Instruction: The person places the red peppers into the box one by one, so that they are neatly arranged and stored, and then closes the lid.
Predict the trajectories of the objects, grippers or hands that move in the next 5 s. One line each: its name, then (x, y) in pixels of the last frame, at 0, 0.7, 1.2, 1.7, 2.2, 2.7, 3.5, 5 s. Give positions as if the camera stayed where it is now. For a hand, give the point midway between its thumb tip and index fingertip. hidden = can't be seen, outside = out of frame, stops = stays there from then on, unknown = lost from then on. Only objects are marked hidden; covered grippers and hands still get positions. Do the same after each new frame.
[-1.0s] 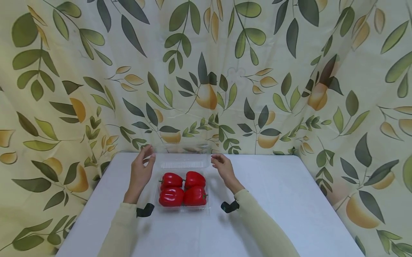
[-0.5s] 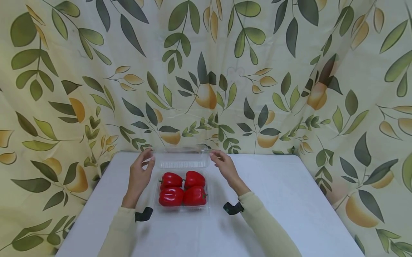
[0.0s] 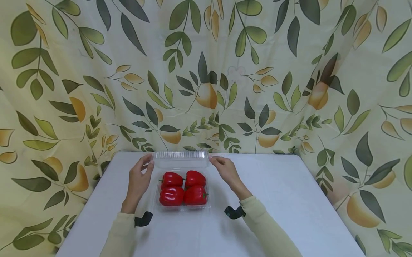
left hand: (160, 158) (161, 165) (163, 168) (165, 171) (164, 175) (165, 181) (166, 185) (166, 186)
right hand: (217, 157) (216, 165) (217, 168) (218, 171) (217, 176) (217, 179) (216, 182) (217, 183)

